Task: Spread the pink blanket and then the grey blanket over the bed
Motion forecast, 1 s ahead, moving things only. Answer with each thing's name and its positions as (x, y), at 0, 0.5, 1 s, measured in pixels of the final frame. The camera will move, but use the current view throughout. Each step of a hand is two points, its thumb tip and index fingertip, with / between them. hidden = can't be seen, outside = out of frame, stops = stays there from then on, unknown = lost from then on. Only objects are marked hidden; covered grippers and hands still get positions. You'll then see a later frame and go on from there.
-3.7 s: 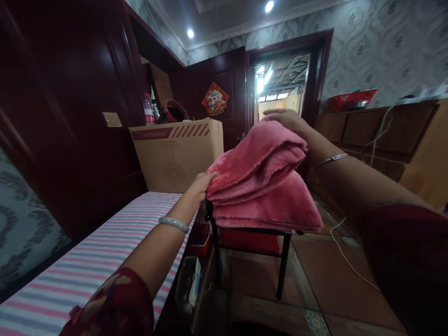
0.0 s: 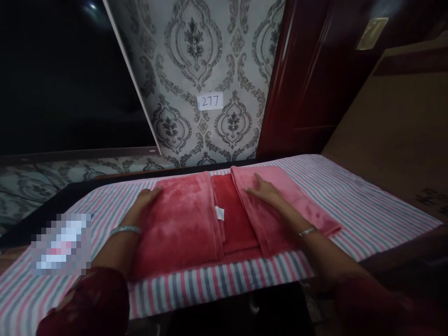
pink fleece blanket: (227, 215) (234, 216) (242, 211)
right hand: (246, 190)/(255, 175) (307, 155)/(309, 153) (285, 217)/(278, 205)

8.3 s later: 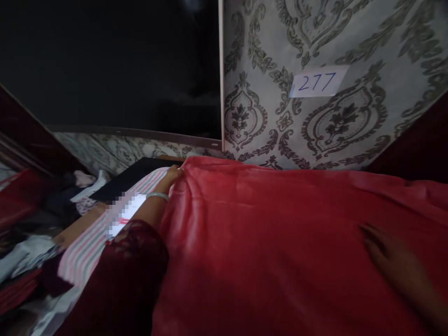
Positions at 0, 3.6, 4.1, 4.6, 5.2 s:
pink fleece blanket: (308, 252) (304, 213) (299, 208) (297, 208) (385, 247)
left hand: (184, 170)/(181, 169) (368, 239)/(367, 223) (371, 243)/(368, 225) (375, 242)/(382, 230) outside
right hand: (366, 236)/(357, 228) outside outside outside unknown

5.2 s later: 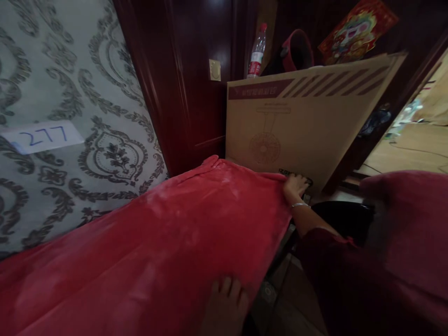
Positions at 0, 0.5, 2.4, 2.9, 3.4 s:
pink fleece blanket: (133, 266) (124, 282) hidden hidden hidden
pink fleece blanket: (417, 233) (417, 233) (174, 152) (119, 235) (139, 300)
left hand: (244, 321)/(243, 295) (240, 327)/(243, 307) outside/(120, 297) unknown
right hand: (292, 181)/(290, 180) (265, 196)/(265, 190) outside (77, 84)/(107, 102) (188, 237)/(182, 233)

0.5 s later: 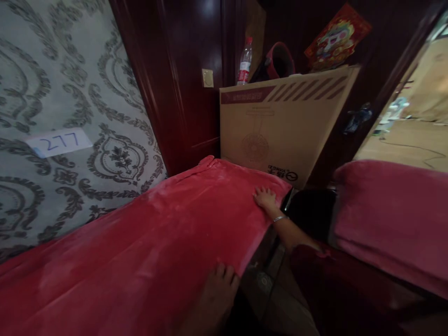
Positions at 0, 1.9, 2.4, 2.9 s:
pink fleece blanket: (133, 261) outside stops
pink fleece blanket: (399, 217) (171, 154) (123, 229) (143, 289)
left hand: (232, 299)/(235, 284) (183, 295)/(137, 248) unknown
right hand: (255, 191)/(255, 185) outside/(166, 23) (103, 107)/(122, 117) (184, 221)/(179, 219)

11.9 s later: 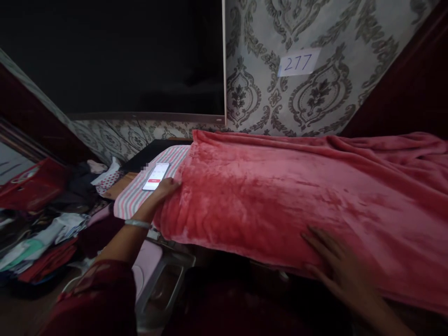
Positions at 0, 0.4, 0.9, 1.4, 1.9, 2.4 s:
pink fleece blanket: (315, 201) (312, 203) (306, 185) (300, 168) (290, 172) (286, 177)
left hand: (179, 181)/(175, 187) (163, 192)/(163, 194) unknown
right hand: (310, 260)/(304, 233) (312, 258)/(298, 240) (306, 252)/(293, 236) (337, 251)/(326, 238) outside outside

